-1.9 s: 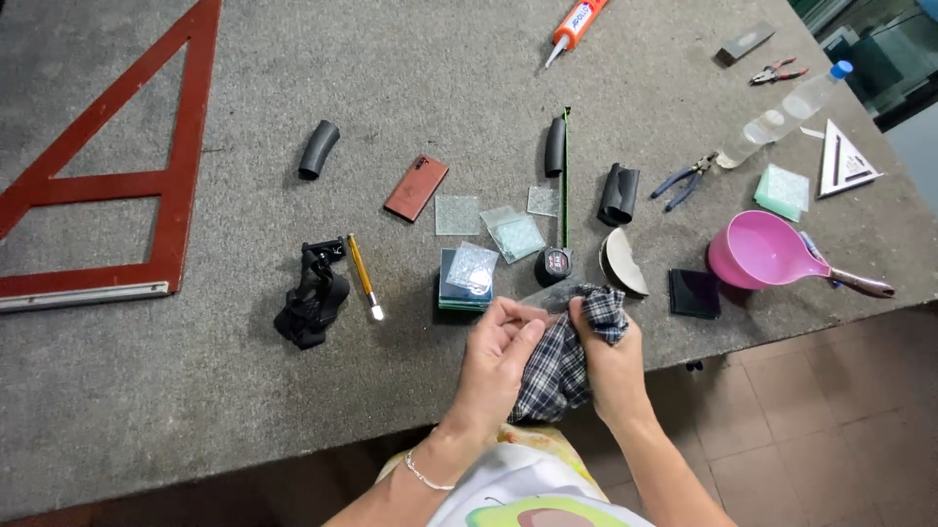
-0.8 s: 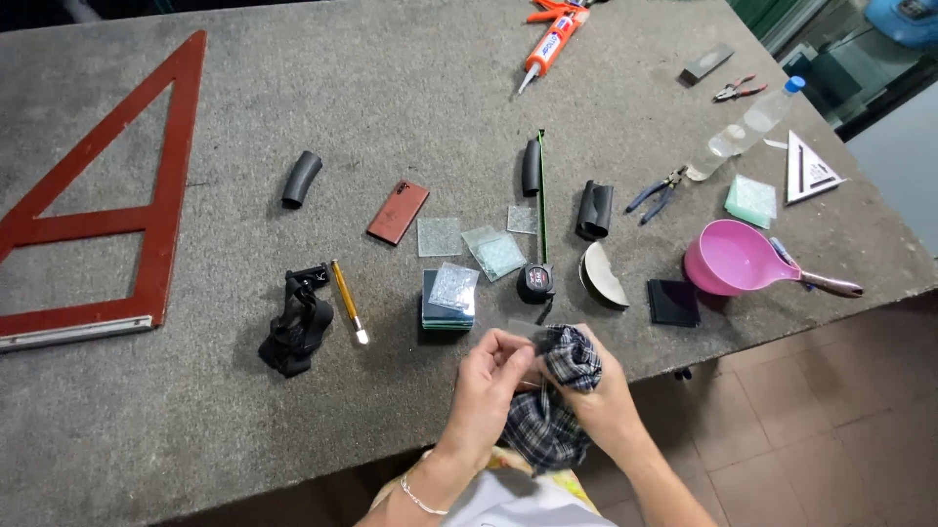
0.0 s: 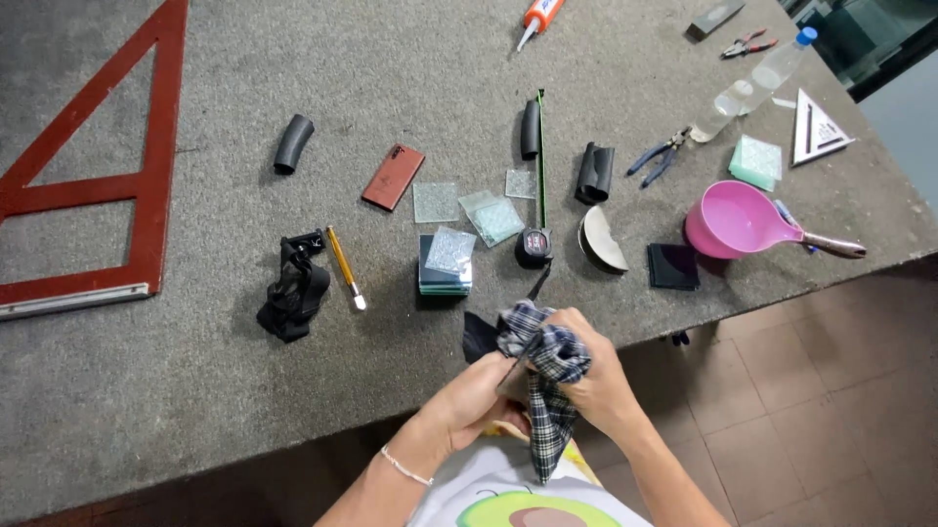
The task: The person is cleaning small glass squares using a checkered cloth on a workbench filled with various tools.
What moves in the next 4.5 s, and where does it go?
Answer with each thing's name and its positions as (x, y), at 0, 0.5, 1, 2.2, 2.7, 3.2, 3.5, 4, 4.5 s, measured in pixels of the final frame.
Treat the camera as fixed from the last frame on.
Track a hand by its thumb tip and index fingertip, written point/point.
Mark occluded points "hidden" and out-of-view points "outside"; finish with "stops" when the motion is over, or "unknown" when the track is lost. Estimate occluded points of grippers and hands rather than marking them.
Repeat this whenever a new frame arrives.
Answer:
checkered cloth: (542, 373) (574, 378) (720, 385) (799, 348) (730, 302) (568, 317) (593, 324) (568, 344) (522, 333)
small clear glass square: (514, 370) (560, 335) (641, 308) (682, 273) stops
small clear glass square: (479, 209) (479, 209) (479, 209) (465, 221) (550, 207) (548, 292) (528, 310) (540, 319) (491, 328)
left hand: (530, 361)/(547, 376) (544, 352)/(557, 349) (626, 314)/(630, 305) (450, 226)/(463, 211) (556, 212)/(552, 207) (556, 320)/(568, 289) (523, 330)/(541, 301) (534, 338)/(510, 288) (489, 312)/(513, 286)
right hand: (532, 356)/(539, 347) (587, 334)/(591, 347) (733, 334)/(736, 343) (809, 309)/(815, 324) (755, 282)/(754, 262) (575, 301)/(577, 273) (613, 278)/(605, 280) (577, 343)/(587, 341) (508, 398)/(507, 313)

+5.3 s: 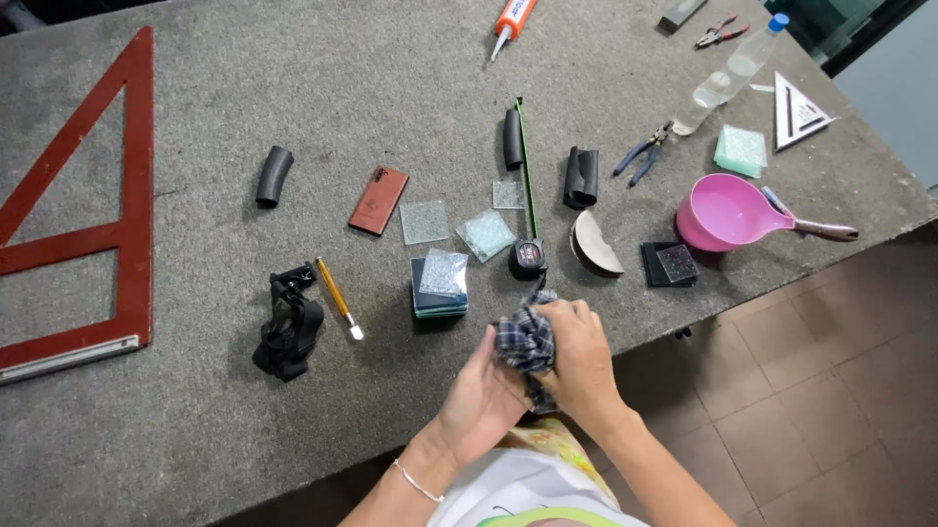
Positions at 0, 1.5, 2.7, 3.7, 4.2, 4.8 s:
checkered cloth: (528, 344) (547, 365) (568, 374) (560, 362) (589, 329) (567, 352)
small clear glass square: (510, 356) (522, 346) (542, 343) (523, 328) (518, 295) (546, 301)
left hand: (496, 327)/(548, 329) (526, 356)/(543, 353) (541, 350)/(549, 352) (525, 319)/(525, 323) (511, 309)/(515, 304) (540, 314)/(548, 322)
right hand: (535, 363)/(534, 317) (557, 346)/(566, 349) (566, 336)/(575, 339) (547, 333)/(571, 332) (601, 278)/(602, 292) (569, 304)/(578, 317)

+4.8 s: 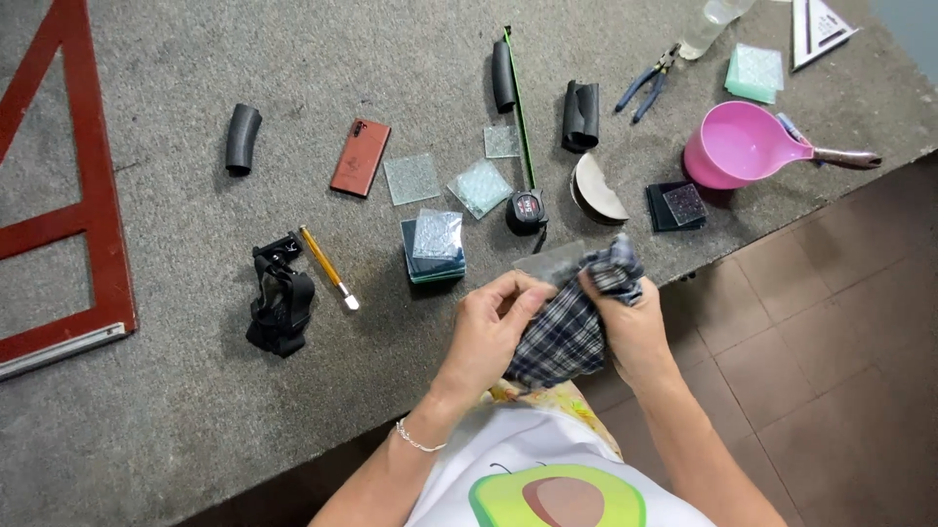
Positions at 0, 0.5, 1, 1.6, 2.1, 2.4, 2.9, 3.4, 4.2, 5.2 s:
checkered cloth: (572, 322) (649, 320) (847, 310) (820, 232) (836, 248) (817, 258) (758, 277) (611, 283) (550, 272) (561, 331)
small clear glass square: (547, 272) (603, 269) (675, 219) (680, 206) stops
small clear glass square: hidden hidden hidden (520, 167) (520, 167) (514, 172) (519, 155) (638, 213) (532, 327) (517, 351)
left hand: (541, 287)/(550, 293) (597, 276)/(604, 284) (670, 226)/(675, 232) (546, 194)/(546, 177) (490, 211)/(473, 170) (486, 212)/(469, 182) (508, 197)/(492, 163) (596, 263)/(596, 194) (521, 310)/(540, 269) (522, 325)/(532, 308)
right hand: (571, 271)/(581, 284) (651, 275)/(663, 277) (886, 267)/(882, 276) (852, 189)/(852, 193) (865, 203)/(862, 208) (843, 215)/(840, 219) (782, 236)/(781, 238) (604, 229)/(607, 229) (551, 312)/(554, 245) (556, 300)/(560, 294)

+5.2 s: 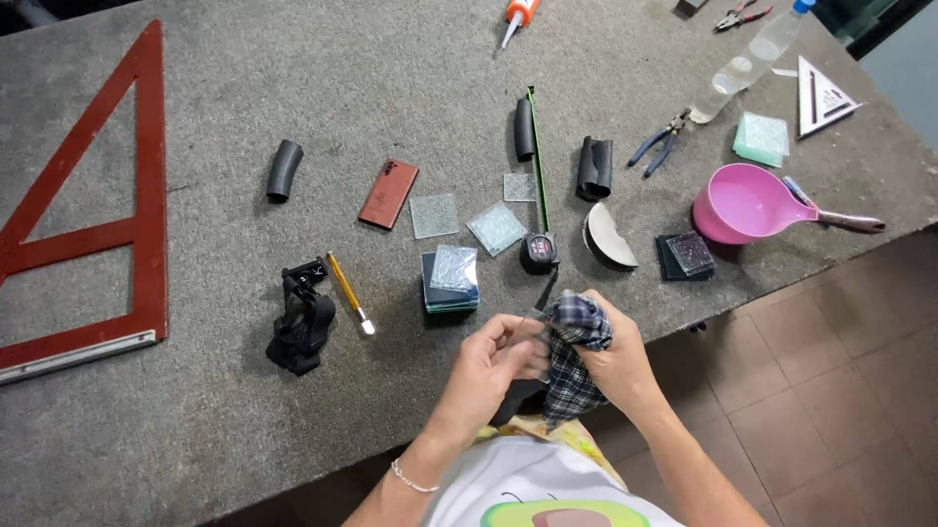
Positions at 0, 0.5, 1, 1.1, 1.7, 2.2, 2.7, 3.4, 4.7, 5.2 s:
checkered cloth: (569, 356) (549, 368) (589, 346) (566, 356) (573, 350) (563, 376) (549, 363) (562, 357) (735, 292) (885, 336)
small clear glass square: (528, 346) (523, 340) (509, 321) (514, 318) (519, 321) (520, 362) (521, 318) (536, 328) (731, 249) (682, 260)
left hand: (532, 345)/(542, 330) (533, 336)/(523, 336) (503, 322)/(493, 326) (515, 326)/(505, 329) (520, 333)/(520, 336) (529, 352)/(527, 358) (523, 332)/(517, 332) (536, 342)/(531, 333) (700, 279)/(687, 282) (657, 269)/(654, 269)
right hand: (565, 326)/(569, 320) (537, 337)/(546, 330) (586, 308)/(596, 311) (561, 323)/(570, 318) (592, 303)/(587, 312) (550, 352)/(554, 353) (558, 323)/(559, 318) (552, 336)/(556, 336) (719, 261)/(729, 266) (910, 296)/(908, 309)

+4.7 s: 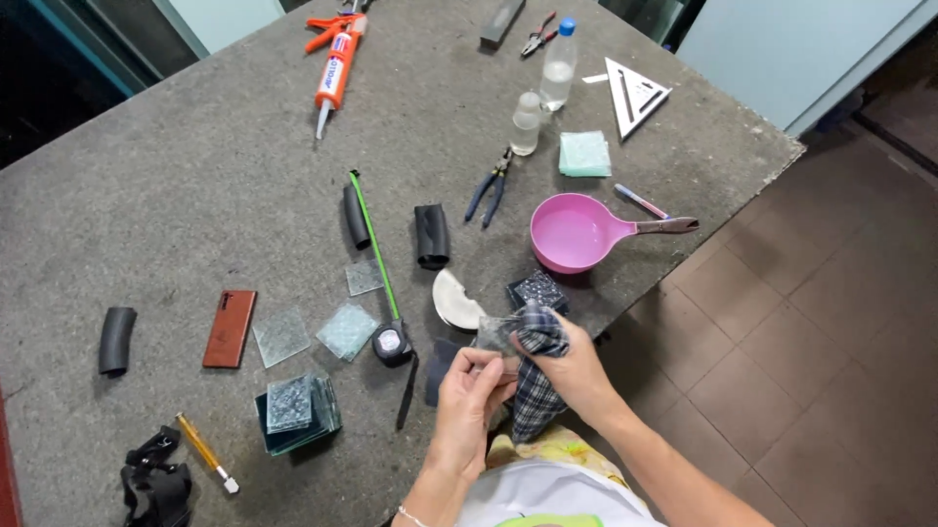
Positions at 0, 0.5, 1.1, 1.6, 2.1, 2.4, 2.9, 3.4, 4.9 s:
checkered cloth: (533, 366) (703, 353) (697, 333) (646, 346) (559, 404) (417, 416) (383, 452) (413, 446) (404, 438)
small clear glass square: (498, 338) (532, 304) (543, 292) stops
small clear glass square: (347, 331) (347, 331) (347, 331) (360, 319) (360, 348) (400, 427) (350, 497) (349, 499) (309, 467)
left hand: (502, 359)/(493, 363) (520, 315)/(520, 313) (455, 317)/(463, 303) (368, 338)/(342, 318) (364, 345)/(369, 347) (411, 439)/(421, 404) (349, 491)/(369, 460) (350, 492)/(371, 458) (301, 472)/(317, 455)
right hand: (511, 338)/(524, 338) (710, 308)/(720, 316) (723, 293)/(731, 295) (662, 307)/(673, 311) (566, 370)/(580, 372) (412, 418)/(424, 380) (369, 438)/(376, 424) (403, 400)/(410, 406) (408, 405)/(409, 420)

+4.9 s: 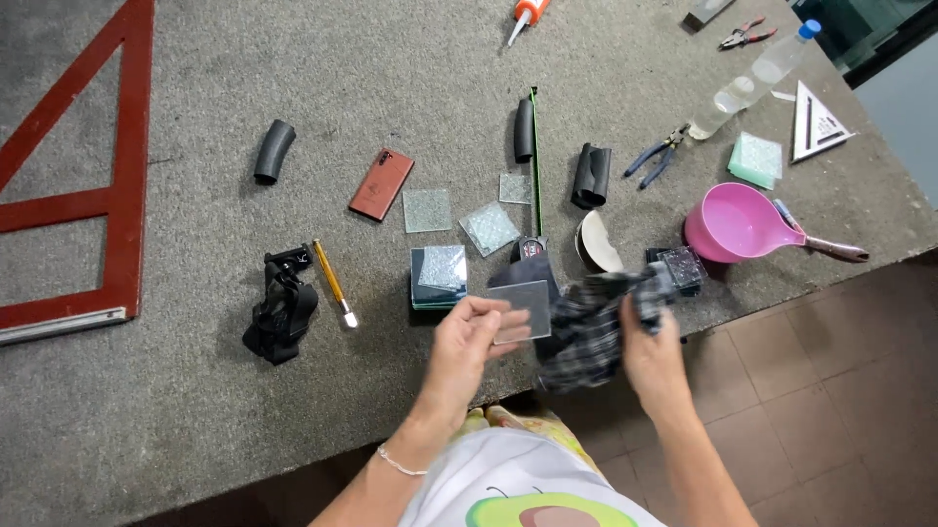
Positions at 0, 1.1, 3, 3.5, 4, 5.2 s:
checkered cloth: (594, 325) (601, 355) hidden hidden (747, 354) (609, 314)
small clear glass square: (517, 312) (580, 339) (675, 273) (675, 273) (675, 273) hidden
small clear glass square: (514, 187) (514, 187) (514, 187) (513, 186) (587, 202) (552, 357)
left hand: (503, 315)/(512, 308) (582, 323)/(574, 331) (488, 221)/(484, 205) (503, 194)/(510, 178) (564, 224)/(569, 224) (552, 409)/(570, 401)
right hand: (609, 297)/(607, 310) (604, 332)/(610, 336) unknown

